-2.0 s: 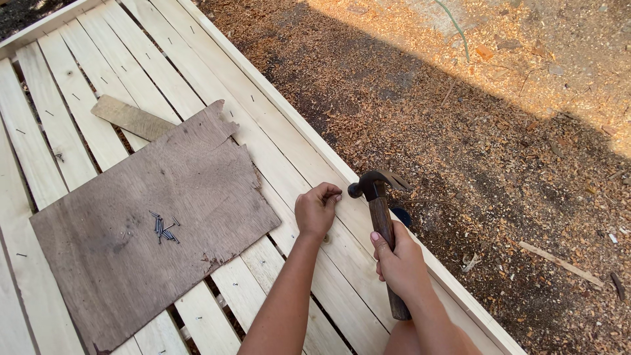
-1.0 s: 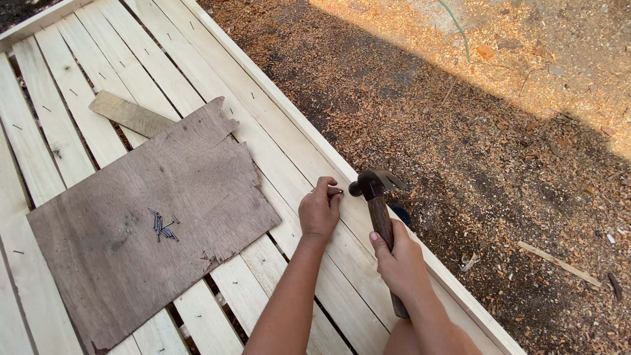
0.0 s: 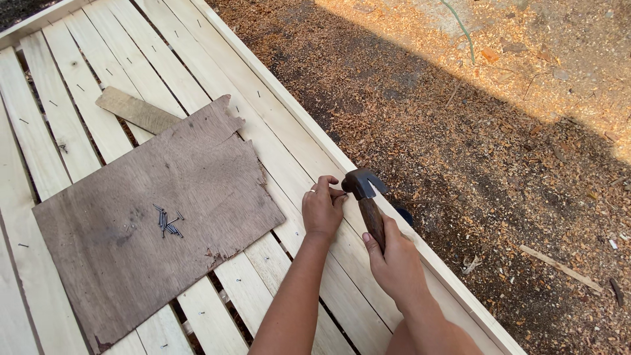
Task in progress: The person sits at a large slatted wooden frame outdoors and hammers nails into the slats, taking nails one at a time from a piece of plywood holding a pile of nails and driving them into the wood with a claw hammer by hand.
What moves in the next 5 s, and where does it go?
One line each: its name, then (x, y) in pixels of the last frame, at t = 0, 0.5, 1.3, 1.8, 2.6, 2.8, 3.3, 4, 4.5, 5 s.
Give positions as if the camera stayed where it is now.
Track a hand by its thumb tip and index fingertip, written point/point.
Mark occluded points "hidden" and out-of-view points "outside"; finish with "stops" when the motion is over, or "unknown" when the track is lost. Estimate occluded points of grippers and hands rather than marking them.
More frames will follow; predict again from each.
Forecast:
claw hammer with wooden handle: (373, 217) (386, 217) (381, 209) (379, 214) (253, 262) (263, 256) (246, 265) (280, 296) outside outside
small steel nail: hidden hidden hidden hidden hidden hidden (171, 213) (213, 246) (385, 270) (418, 289)
left hand: (344, 196)/(335, 184) (352, 235)/(354, 224) (369, 252)/(363, 227) (367, 250)/(365, 228) (168, 228)/(171, 213) (176, 227)/(184, 224) (172, 220)/(171, 216) (208, 250)/(226, 243) (389, 274)/(397, 260) (418, 287)/(417, 285)
right hand: (366, 234)/(378, 220) (377, 229)/(388, 218) (371, 230)/(384, 210) (371, 228)/(384, 215) (243, 285)/(249, 281) (253, 280)/(260, 272) (235, 290)/(241, 273) (231, 327)/(262, 295) outside outside

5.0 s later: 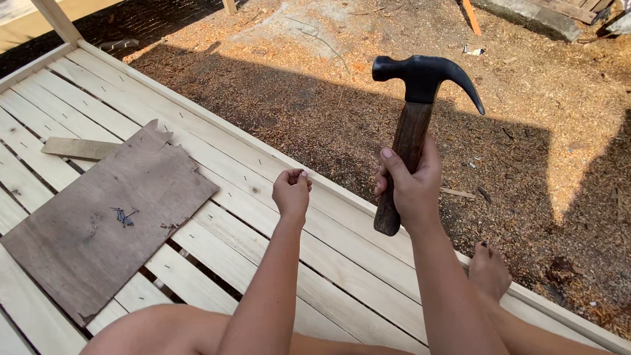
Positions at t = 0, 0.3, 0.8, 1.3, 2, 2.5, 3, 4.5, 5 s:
claw hammer with wooden handle: (411, 133) (402, 186) (396, 225) (400, 237) (403, 237) (395, 244) (382, 238) (389, 233) (388, 235)
small steel nail: (304, 175) (323, 188) (343, 213) (353, 214) (353, 218) stops
left hand: (302, 172)/(303, 173) (326, 185)/(325, 187) (344, 213)/(343, 211) (354, 214)/(352, 214) (353, 216)/(352, 216) (355, 219)/(353, 219) (355, 219)/(353, 218) (349, 217)/(348, 215) (351, 220)/(354, 217)
right hand: (383, 153)/(396, 142) (382, 192)/(392, 183) (382, 224)/(387, 225) (388, 242)/(395, 241) (391, 240)/(397, 240) (384, 249)/(393, 239) (374, 244)/(384, 245) (379, 233)/(386, 233) (379, 234)/(385, 237)

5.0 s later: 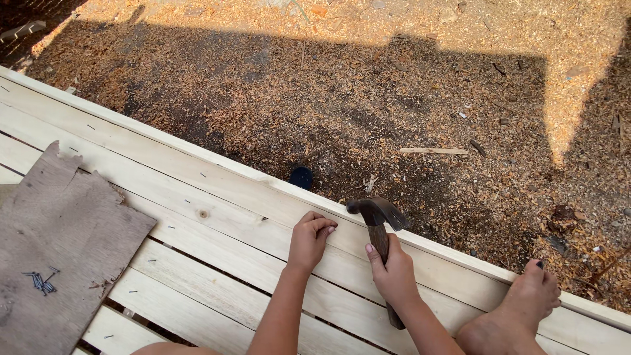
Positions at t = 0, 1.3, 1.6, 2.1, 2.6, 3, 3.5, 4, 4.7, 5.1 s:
claw hammer with wooden handle: (380, 243) (373, 255) (374, 251) (366, 249) (367, 249) (363, 242) (254, 202) (152, 209) (145, 211) (174, 174)
left hand: (333, 227)/(335, 223) (337, 230)/(336, 227) (335, 230)/(335, 224) (320, 233)/(323, 225) (320, 232)/(324, 223) (313, 233)/(322, 217) (229, 200)/(228, 193) (90, 226)/(86, 221) (57, 243)/(54, 245) (116, 173)/(127, 165)
right hand: (368, 245)/(376, 244) (362, 263)/(375, 261) (365, 260)/(377, 256) (357, 258)/(370, 255) (358, 260)/(371, 257) (352, 248)/(365, 249) (244, 215)/(259, 215) (144, 222)/(162, 218) (136, 225)/(151, 220) (164, 193)/(180, 178)

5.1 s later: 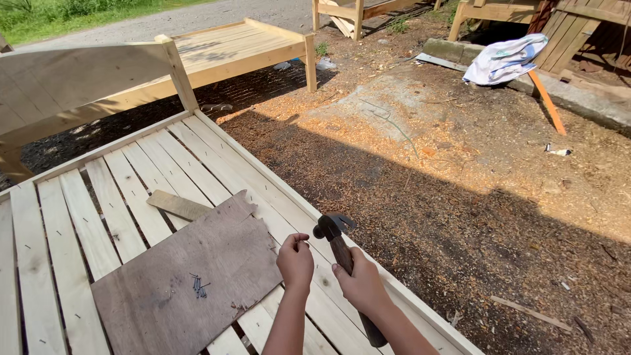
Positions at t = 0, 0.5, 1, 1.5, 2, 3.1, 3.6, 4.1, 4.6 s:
claw hammer with wooden handle: (342, 256) (562, 281) outside (546, 165) (502, 152) (487, 117) (420, 115) (330, 75) (244, 72)
small steel nail: (307, 242) hidden hidden hidden hidden (445, 131) (386, 133) (304, 93) (233, 123)
left hand: (300, 241)/(306, 237) (575, 240)/(557, 279) outside (601, 111)/(560, 129) (502, 127)/(492, 147) (448, 131)/(443, 131) (388, 132)/(384, 136) (308, 92)/(302, 96) (235, 120)/(230, 126)
right hand: (333, 268)/(342, 260) (563, 315)/(574, 245) outside (559, 148)/(547, 152) (500, 158)/(488, 143) (484, 127)/(474, 125) (423, 130)/(416, 127) (336, 81)/(329, 86) (248, 80)/(235, 84)

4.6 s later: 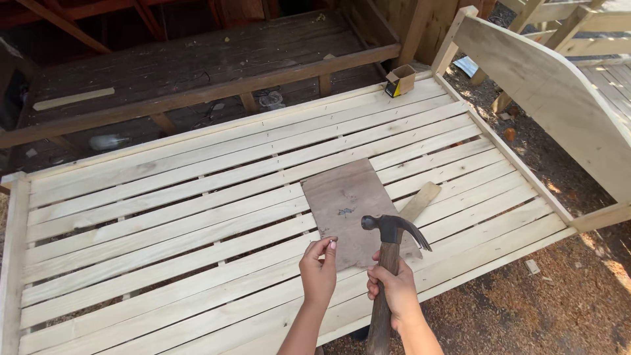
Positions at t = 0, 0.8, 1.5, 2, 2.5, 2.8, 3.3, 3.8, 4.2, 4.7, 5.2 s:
claw hammer with wooden handle: (388, 261) (344, 217) (335, 240) (341, 291) (261, 306) (217, 306) (225, 312) (227, 323) (233, 325) (232, 334) (239, 349)
small steel nail: (334, 241) (296, 198) (290, 223) (310, 288) (208, 312) (181, 300) (207, 290) (214, 300) (216, 301) (219, 301) (220, 305)
left hand: (333, 242)/(336, 239) (297, 195)/(296, 192) (285, 220)/(292, 219) (307, 288)/(311, 286) (207, 310)/(209, 307) (182, 296)/(183, 297) (213, 286)/(210, 284) (216, 298)/(214, 296) (218, 301)/(217, 299) stops
right hand: (371, 260)/(376, 251) (331, 228)/(333, 220) (325, 256)/(325, 247) (330, 307)/(329, 296) (247, 316)/(253, 311) (206, 297)/(214, 296) (220, 299)/(230, 304) (221, 316)/(233, 317) (227, 321)/(244, 321) (222, 331)/(231, 335) (232, 343)/(242, 352)

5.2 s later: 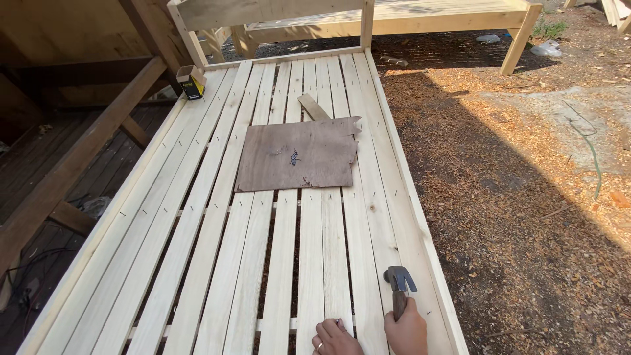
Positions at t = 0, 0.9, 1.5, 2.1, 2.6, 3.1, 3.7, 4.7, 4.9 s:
claw hammer with wooden handle: (399, 302) (409, 335) outside (435, 354) (455, 353) outside (425, 352) outside outside
small steel nail: (338, 320) (338, 321) (373, 317) (392, 319) (395, 321) (396, 324) (397, 322) (394, 321) (397, 314)
left hand: (339, 320)/(334, 322) (337, 321)/(333, 323) (372, 321)/(371, 317) (390, 320)/(389, 320) (393, 324)/(391, 323) (395, 324)/(393, 323) (396, 323)/(395, 324) (389, 323)/(387, 312) (371, 341)/(353, 313)
right hand: (391, 311)/(402, 300) (398, 336)/(407, 330) outside/(443, 354) outside/(423, 344) outside/(441, 346) outside/(433, 344) outside/(427, 344) outside/(436, 351) outside/(442, 342)

